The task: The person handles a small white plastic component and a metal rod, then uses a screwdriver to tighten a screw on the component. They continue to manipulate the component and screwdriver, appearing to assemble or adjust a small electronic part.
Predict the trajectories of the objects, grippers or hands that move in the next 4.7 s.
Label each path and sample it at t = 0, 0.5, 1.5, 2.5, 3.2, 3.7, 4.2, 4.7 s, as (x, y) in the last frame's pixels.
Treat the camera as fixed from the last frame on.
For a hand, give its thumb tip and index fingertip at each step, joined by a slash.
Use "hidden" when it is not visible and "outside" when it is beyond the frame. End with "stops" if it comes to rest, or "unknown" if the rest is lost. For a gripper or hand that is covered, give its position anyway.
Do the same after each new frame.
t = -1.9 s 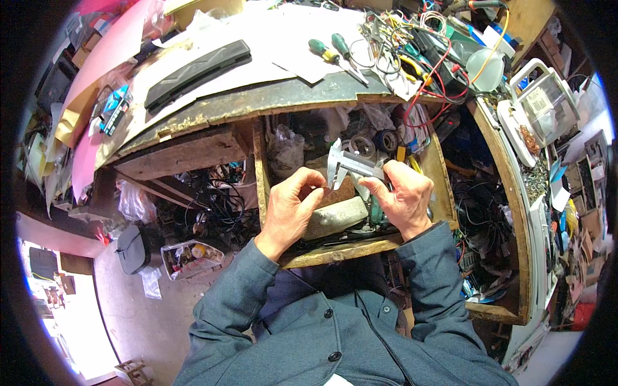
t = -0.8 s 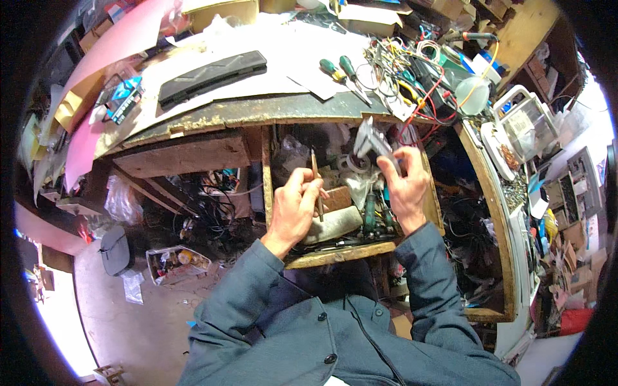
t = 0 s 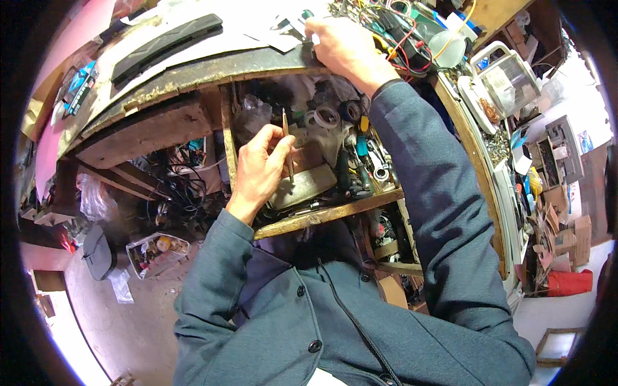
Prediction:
silver vernier caliper: (314, 39) (330, 54) stops
thin brownish metal rod: (288, 146) (288, 146) (298, 148) (298, 151) (307, 152) (329, 160) (336, 165) (336, 166)
small white plastic component: hidden hidden (267, 124) (271, 133) (281, 139) (297, 157) (308, 174) (307, 173)
left hand: (290, 139)/(288, 141) (291, 140)/(289, 146) (272, 131)/(279, 129) (264, 135)/(267, 132) (274, 136)/(277, 136) (293, 155)/(289, 150) (309, 179)/(307, 180) (308, 176)/(307, 182)
right hand: (321, 38)/(311, 31) (350, 56)/(352, 38) (325, 170)/(324, 178) (328, 170)/(325, 175) (330, 168)/(336, 162) (338, 167)/(345, 158) (332, 169)/(341, 157) (332, 169)/(341, 158)

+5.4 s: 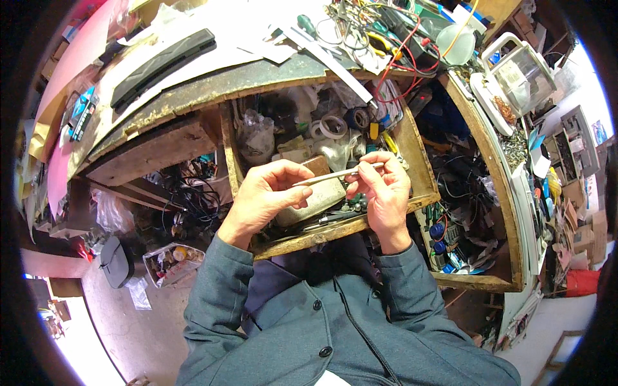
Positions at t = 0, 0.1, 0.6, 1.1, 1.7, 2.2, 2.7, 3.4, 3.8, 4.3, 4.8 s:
thin brownish metal rod: (338, 175) (338, 173) (317, 178) (316, 178) (311, 189) (313, 171) (345, 180) (341, 181) (315, 178) (399, 159) hidden
small white plastic component: (305, 178) (304, 176) (299, 168) (299, 166) (300, 169) (288, 159) (311, 187) (311, 187) (293, 170) (304, 165) (307, 166)
left hand: (309, 186)/(312, 178) (308, 186)/(309, 177) (299, 175)/(299, 170) (300, 174)/(300, 170) (296, 176)/(295, 171) (281, 159)/(290, 161) (310, 191)/(312, 189) (310, 193)/(310, 192) (292, 172)/(291, 171) (298, 169)/(303, 170) (303, 170)/(307, 172)
right hand: (364, 165)/(363, 160) (363, 165)/(362, 161) (331, 189)/(336, 185) (332, 186)/(332, 191) (322, 202)/(317, 193) (338, 184)/(336, 179) (354, 178)/(360, 173) (348, 180)/(355, 175) (329, 190)/(329, 179) (408, 170)/(412, 170) (410, 150)/(414, 153)

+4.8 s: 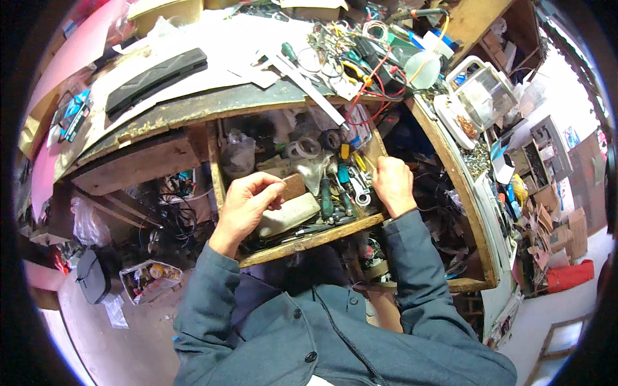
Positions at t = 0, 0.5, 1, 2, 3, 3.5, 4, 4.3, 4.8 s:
silver ring wrench: (358, 187) (358, 187) (358, 187) (358, 187) (351, 176) (356, 173) (357, 174) (360, 177) (361, 178)
right hand: (377, 167)/(381, 169) (371, 158)/(371, 159) (366, 163)/(367, 161) (360, 157)/(363, 158) (355, 180)/(358, 167) (370, 177)/(365, 171) (368, 180)/(365, 171) (373, 188)/(371, 176) (379, 186)/(374, 178)

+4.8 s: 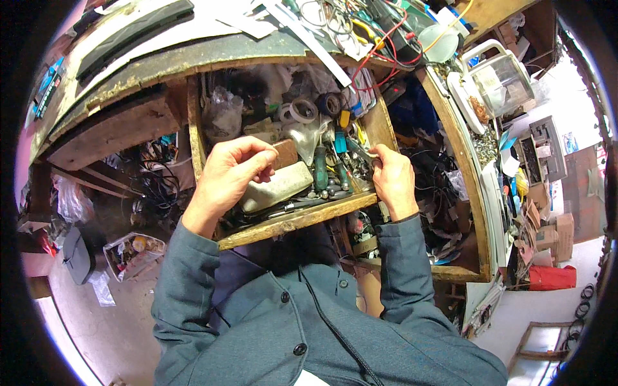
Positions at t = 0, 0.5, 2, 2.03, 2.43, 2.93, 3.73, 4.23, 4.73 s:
left hand: (271, 155)/(276, 157) (271, 153)/(276, 155) (266, 153)/(267, 156) (268, 153)/(269, 156) (270, 154)/(272, 157) (272, 159)/(274, 161) (270, 154)/(273, 153) (263, 152)/(261, 150) (265, 154)/(264, 152)
right hand: (380, 161)/(375, 151) (363, 159)/(359, 146) outside outside (375, 151)/(378, 150) (367, 167)/(369, 166) (384, 155)/(383, 155) (384, 154)/(381, 151) (367, 149)/(364, 148)

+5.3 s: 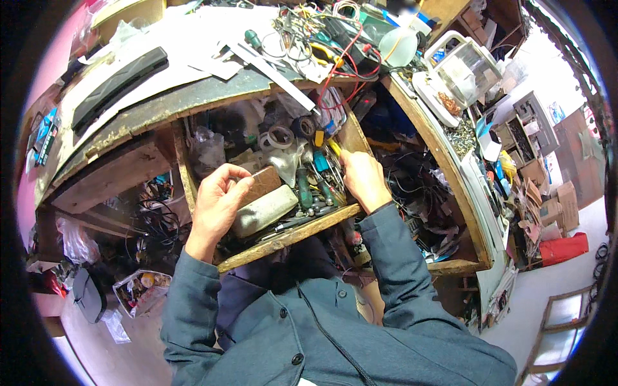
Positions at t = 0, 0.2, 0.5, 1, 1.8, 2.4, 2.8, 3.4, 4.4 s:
small metal socket: hidden hidden hidden hidden (304, 158) (257, 181) (257, 181) (252, 180) (248, 185)
right hand: (349, 164)/(346, 160) (351, 167)/(348, 162) (361, 167)/(360, 165) (354, 167)/(354, 168) (305, 164)/(308, 157) (257, 192)/(258, 177) (262, 188)/(260, 179) (260, 184)/(258, 179) (259, 182)/(261, 182)

